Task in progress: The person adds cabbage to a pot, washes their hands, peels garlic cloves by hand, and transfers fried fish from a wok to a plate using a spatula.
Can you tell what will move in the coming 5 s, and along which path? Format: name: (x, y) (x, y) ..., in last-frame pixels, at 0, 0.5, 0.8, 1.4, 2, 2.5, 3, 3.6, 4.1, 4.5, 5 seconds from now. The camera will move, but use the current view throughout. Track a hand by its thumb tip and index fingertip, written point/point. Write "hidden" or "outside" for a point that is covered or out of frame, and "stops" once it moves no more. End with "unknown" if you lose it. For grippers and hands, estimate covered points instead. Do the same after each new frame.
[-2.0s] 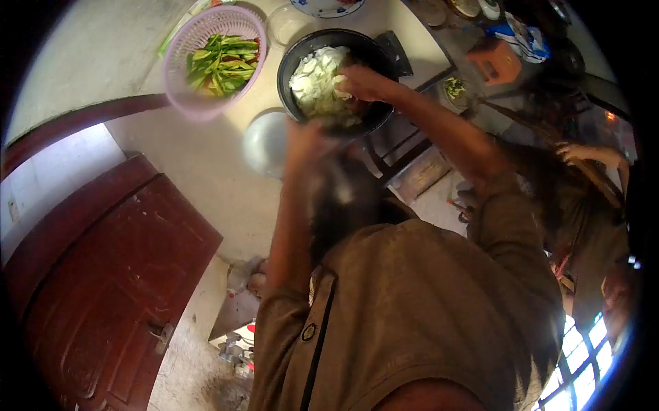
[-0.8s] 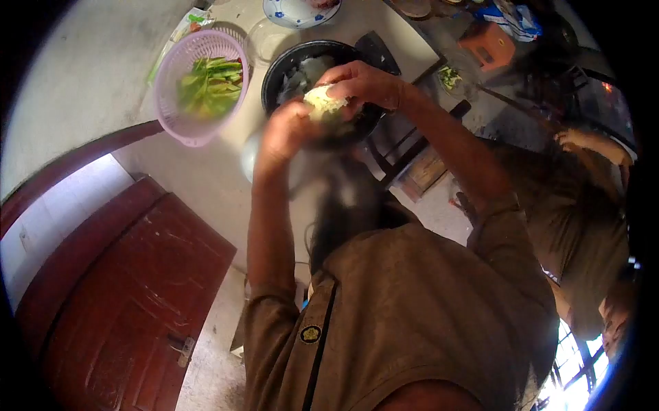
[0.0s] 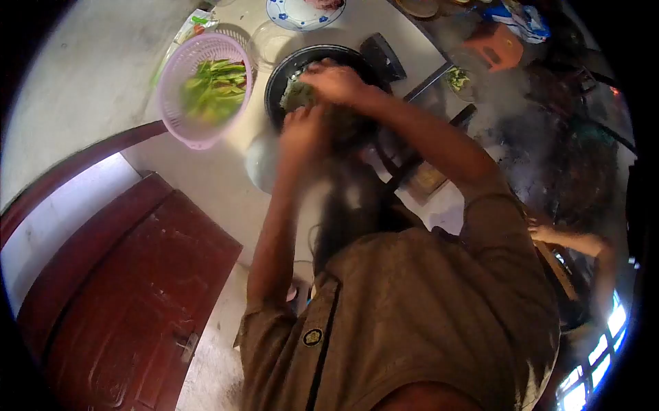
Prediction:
left hand: (323, 125)/(319, 110) (301, 141)/(290, 136) (297, 138)/(289, 133) (302, 136)/(299, 128) (298, 137)/(290, 129) (296, 145)/(288, 126) (280, 148)/(277, 147) (338, 233)/(325, 221) (349, 333)/(345, 329) (369, 347)/(367, 345) (370, 372)/(367, 370)
right hand: (315, 91)/(305, 82) (324, 110)/(320, 102) (318, 90)/(310, 78) (305, 124)/(299, 117) (324, 106)/(318, 101) (321, 122)/(315, 116) (300, 100)/(299, 95) (323, 106)/(298, 90) (321, 314)/(315, 306) (316, 344)/(318, 338) (327, 312)/(326, 306)

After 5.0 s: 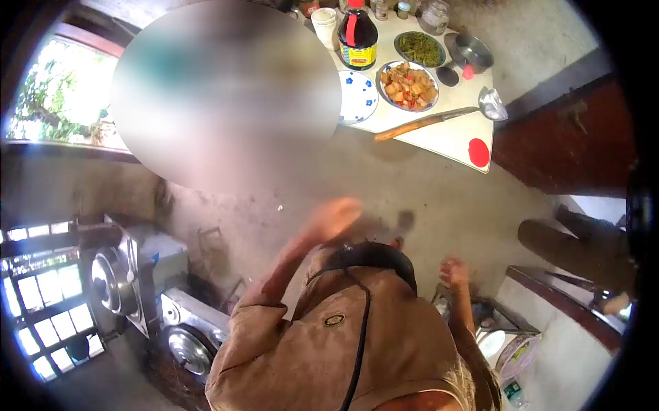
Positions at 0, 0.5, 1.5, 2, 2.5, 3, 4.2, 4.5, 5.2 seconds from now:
right hand: (448, 258)/(447, 256) (415, 297)/(413, 294) (409, 323)/(406, 316) (427, 303)/(424, 301) (484, 300)/(481, 300) (504, 286)/(501, 285) (576, 277)/(576, 278) (574, 281)/(573, 280) (576, 305)/(575, 304)

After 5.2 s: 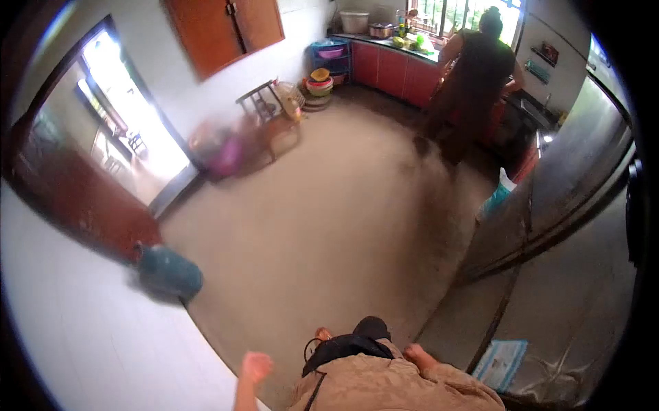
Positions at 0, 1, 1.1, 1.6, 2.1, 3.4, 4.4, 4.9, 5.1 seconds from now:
garlic cloves: hidden hidden hidden hidden hidden (333, 42) (338, 21) stops
left hand: (251, 352)/(262, 355) (301, 138)/(301, 142) (302, 108)/(302, 112) (319, 101)/(318, 101) (316, 56)/(315, 56) (333, 42)/(332, 42) (339, 20)/(339, 22) (337, 22)/(338, 23) (334, 22)/(335, 23)
right hand: (405, 356)/(403, 354) (388, 207)/(390, 209) (386, 194)/(387, 196) (388, 94)/(388, 97) (371, 84)/(371, 86) (347, 34)/(348, 36) (340, 20)/(340, 22) stops

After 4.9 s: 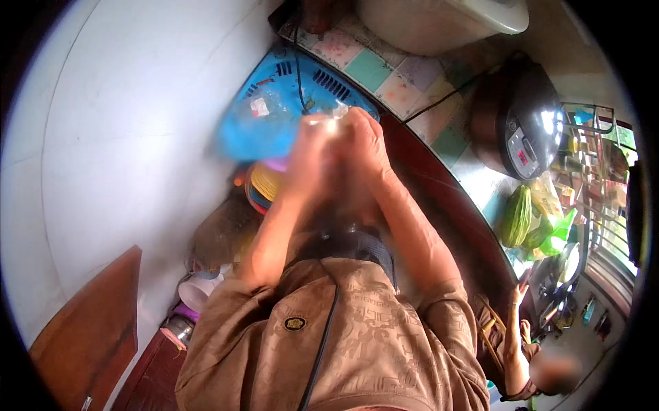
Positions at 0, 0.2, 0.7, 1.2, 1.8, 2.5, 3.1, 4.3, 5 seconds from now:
garlic cloves: (335, 118) (309, 118) (377, 131) (427, 277) (441, 358) (446, 366) (449, 373) (398, 404) hidden
left hand: (319, 125)/(325, 119) (299, 117)/(309, 109) (343, 133)/(335, 121) (429, 225)/(429, 218) (437, 356)/(444, 351) (444, 366)/(452, 362) (445, 370)/(450, 369) (400, 403)/(401, 399) outside
right hand: (352, 113)/(342, 123) (356, 108)/(343, 111) (387, 134)/(378, 133) (438, 241)/(434, 232) (445, 364)/(442, 362) (439, 376)/(444, 373) (447, 378)/(451, 378) (398, 405)/(399, 404) outside

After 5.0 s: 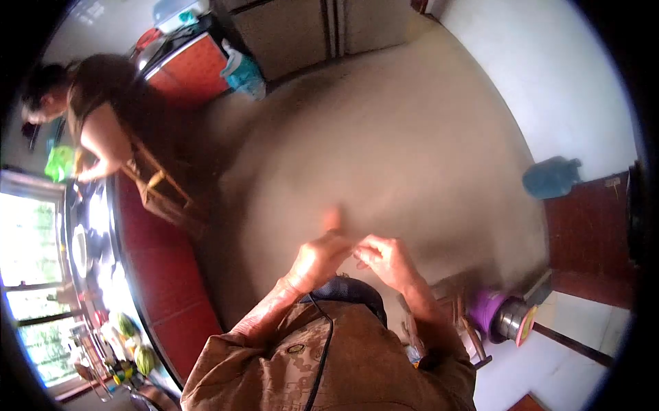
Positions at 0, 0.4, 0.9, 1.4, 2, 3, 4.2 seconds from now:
left hand: (348, 254)/(351, 242) (404, 135)/(404, 134) (472, 58)/(471, 60) (483, 6)/(487, 6) outside outside outside
right hand: (357, 248)/(359, 249) (415, 135)/(412, 141) (474, 66)/(473, 69) (486, 12)/(484, 13) outside outside outside

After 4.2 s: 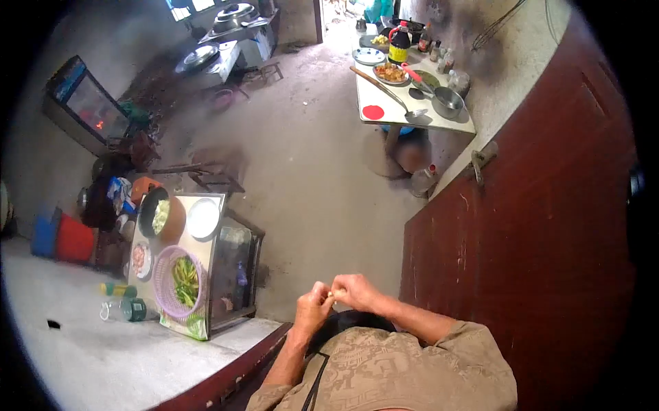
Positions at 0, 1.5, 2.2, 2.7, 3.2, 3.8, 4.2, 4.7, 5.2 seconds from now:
garlic cloves: (331, 294) (265, 70) (258, 63) (257, 62) (258, 64) (256, 63) (252, 68) (250, 70) (250, 64)
left hand: (333, 295)/(326, 290) (266, 73)/(263, 72) (252, 64)/(257, 65) (253, 62)/(256, 63) (256, 68)/(255, 67) (252, 65)/(256, 65) (249, 69)/(254, 71) stops
right hand: (335, 289)/(336, 288) (269, 68)/(270, 70) (263, 61)/(263, 62) (263, 58)/(263, 59) (260, 61)/(260, 64) (260, 59)/(259, 61) (257, 62)/(256, 65) (257, 56)/(257, 59) (253, 59)/(252, 59)

